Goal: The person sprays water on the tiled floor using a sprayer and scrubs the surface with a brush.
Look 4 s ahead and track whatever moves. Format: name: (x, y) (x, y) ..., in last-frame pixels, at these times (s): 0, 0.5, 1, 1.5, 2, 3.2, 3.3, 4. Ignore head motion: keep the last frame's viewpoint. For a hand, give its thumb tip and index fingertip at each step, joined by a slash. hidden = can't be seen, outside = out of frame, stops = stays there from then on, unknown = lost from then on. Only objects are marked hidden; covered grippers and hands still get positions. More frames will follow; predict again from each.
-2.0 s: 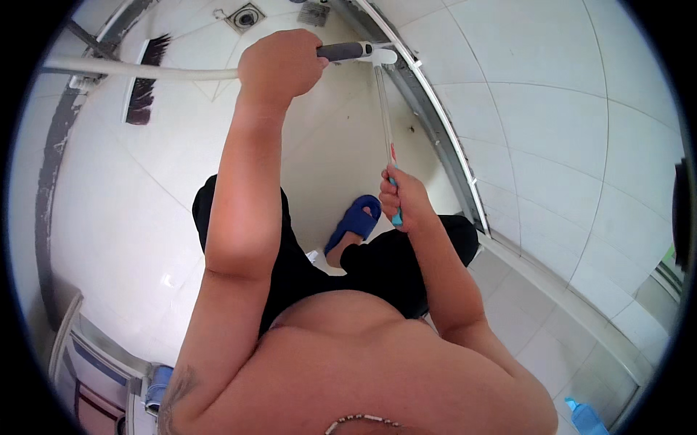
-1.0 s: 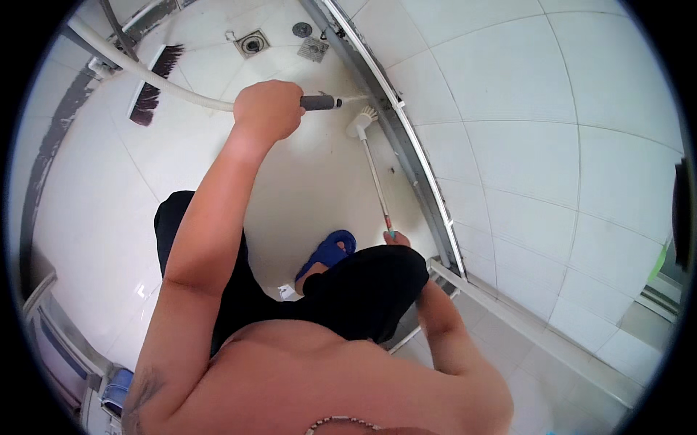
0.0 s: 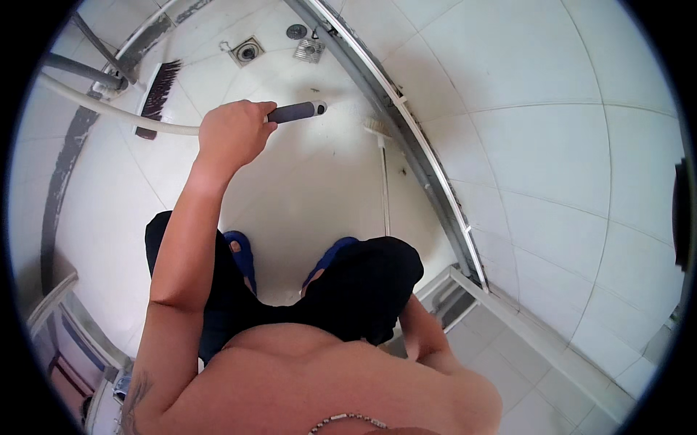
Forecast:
gray handheld sprayer with white hose: (293, 112) (292, 113) (291, 114) (288, 108) (299, 101) (271, 89) (264, 88) (281, 112)
long-handled white scrub brush with blue grip: (386, 190) (374, 173) (378, 175) (389, 192) (400, 166) (345, 106) (348, 113) (431, 283)
right hand: (384, 251)/(381, 256) (366, 219)/(366, 227) (386, 220)/(382, 227) (393, 246)/(390, 243) (446, 208)/(434, 212) (376, 125)/(367, 126) (380, 137)/(372, 137) (429, 309)/(428, 312)

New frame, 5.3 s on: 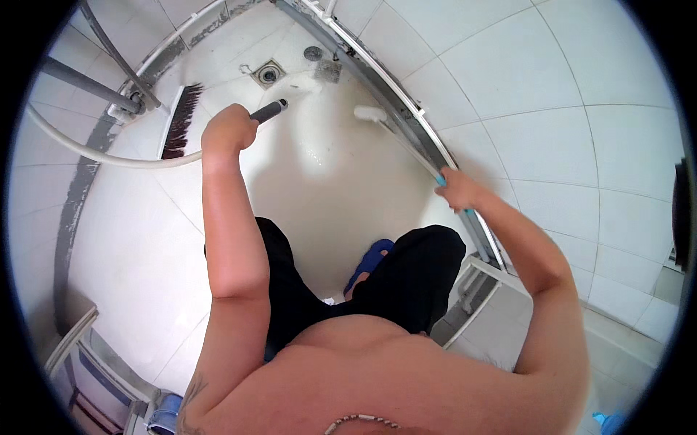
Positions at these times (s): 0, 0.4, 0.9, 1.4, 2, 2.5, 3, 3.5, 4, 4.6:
gray handheld sprayer with white hose: (268, 111) (273, 101) (273, 105) (274, 100) (302, 82) (302, 84) (294, 89) (298, 89) (286, 94) (295, 93)
long-handled white scrub brush with blue grip: (411, 150) (421, 192) (358, 110) (357, 126) (394, 138) (379, 124) (362, 108) (388, 119) (371, 111) (370, 127)
square metal drain cover: (328, 71) (328, 71) (324, 76) (325, 89) stops
left hand: (252, 121)/(244, 121) (258, 114)/(249, 117) (263, 115)/(253, 119) (264, 113)/(255, 115) (288, 95)/(283, 95) (290, 99)/(286, 101) (282, 103)/(277, 105) (278, 111)/(280, 109) (274, 109)/(269, 111) (276, 115)/(276, 114)
right hand: (437, 185)/(441, 178) (439, 216)/(443, 225) (371, 137)/(380, 149) (377, 148)/(385, 163) (425, 187)/(428, 186) (393, 147)/(395, 161) (386, 145)/(396, 152) (408, 150)/(417, 153) (393, 141)/(397, 142) (382, 163)/(386, 165)

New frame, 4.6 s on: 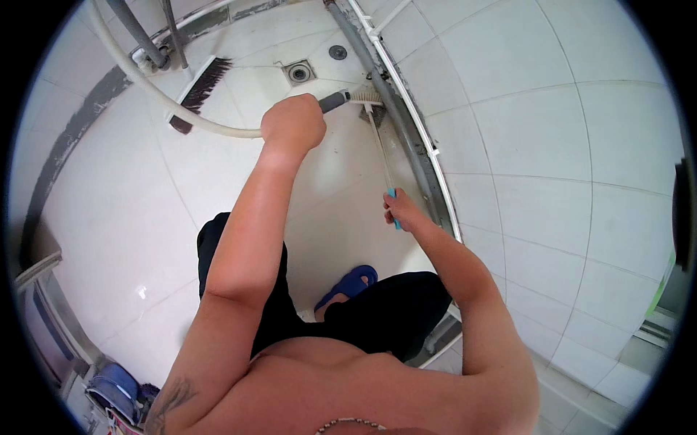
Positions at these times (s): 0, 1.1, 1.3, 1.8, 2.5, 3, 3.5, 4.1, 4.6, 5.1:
gray handheld sprayer with white hose: (332, 101) (331, 95) (332, 93) (336, 95) (344, 98) (346, 97) (346, 101) (328, 81) (315, 88) (326, 84)
long-handled white scrub brush with blue grip: (382, 156) (356, 128) (362, 142) (360, 131) (356, 148) (354, 123) (360, 132) (347, 126) (360, 135) (361, 141)
left hand: (309, 116)/(307, 116) (317, 107)/(310, 106) (317, 105)/(311, 105) (312, 108)/(310, 108) (327, 113)/(326, 114) (330, 110)/(322, 113) (334, 111)/(327, 113) (321, 97)/(312, 98) (303, 102)/(299, 103) (315, 98)/(308, 97)
right hand: (385, 193)/(388, 196) (346, 168)/(350, 173) (348, 175)/(352, 179) (346, 164)/(350, 167) (340, 174)/(342, 180) (340, 160)/(343, 165) (352, 164)/(355, 170) (350, 160)/(353, 167) (359, 183)/(364, 186) (363, 193)/(369, 192)

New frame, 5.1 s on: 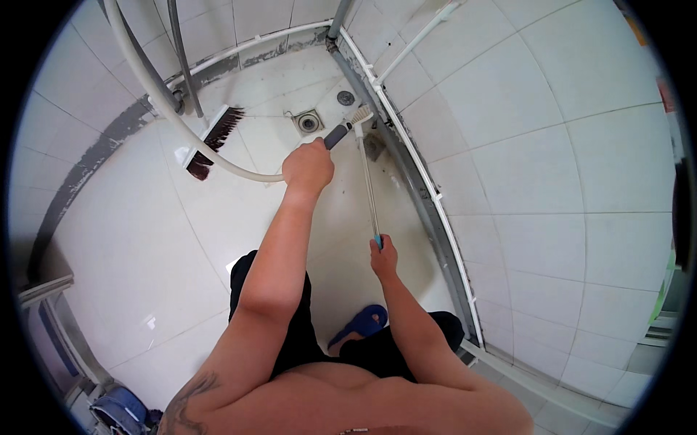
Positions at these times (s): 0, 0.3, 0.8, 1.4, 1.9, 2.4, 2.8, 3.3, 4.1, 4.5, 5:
gray handheld sprayer with white hose: (335, 136) (334, 136) (329, 135) (328, 145) (317, 153) (316, 153) (314, 144) (323, 143) (322, 146) (321, 154) (320, 159)
long-handled white scrub brush with blue grip: (369, 187) (385, 186) (397, 189) (406, 192) (401, 190) (402, 191) (400, 192) (392, 196) (391, 212) (383, 208) (392, 203)
left hand: (325, 150)/(318, 148) (324, 149)/(318, 146) (320, 149)/(314, 145) (314, 155)/(309, 154) (300, 160)/(296, 159) (295, 162)/(293, 160) (298, 153)/(294, 154) (305, 156)/(304, 152) (306, 157)/(304, 155) (303, 162)/(301, 163) (300, 166)/(298, 165)
right hand: (373, 238)/(379, 236) (394, 231)/(401, 229) (428, 234)/(433, 231) (434, 237)/(441, 232) (437, 235)/(445, 229) (438, 234)/(444, 229) (429, 235)/(430, 232) (426, 237)/(425, 236) (414, 243)/(419, 239) (406, 241)/(411, 244) (408, 243)/(413, 246)

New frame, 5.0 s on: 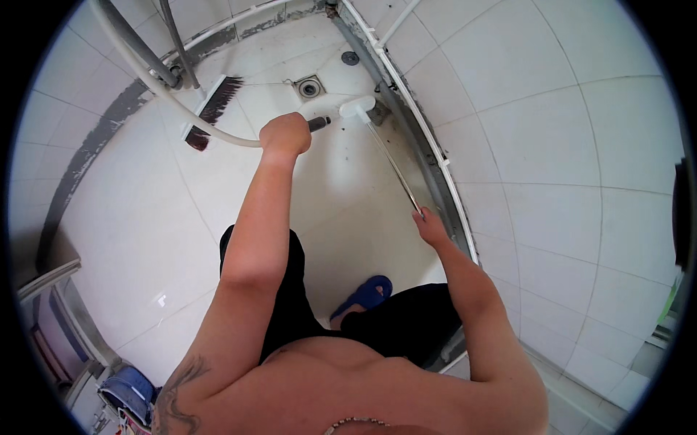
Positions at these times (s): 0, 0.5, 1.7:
gray handheld sprayer with white hose: (317, 124) (315, 117) (320, 105)
long-handled white scrub brush with blue grip: (395, 169) (382, 183) (385, 173)
left hand: (296, 132)/(295, 131) (299, 126)/(295, 125) (299, 120)/(301, 114)
right hand: (412, 211)/(417, 214) (404, 213)/(404, 228) (406, 222)/(411, 226)

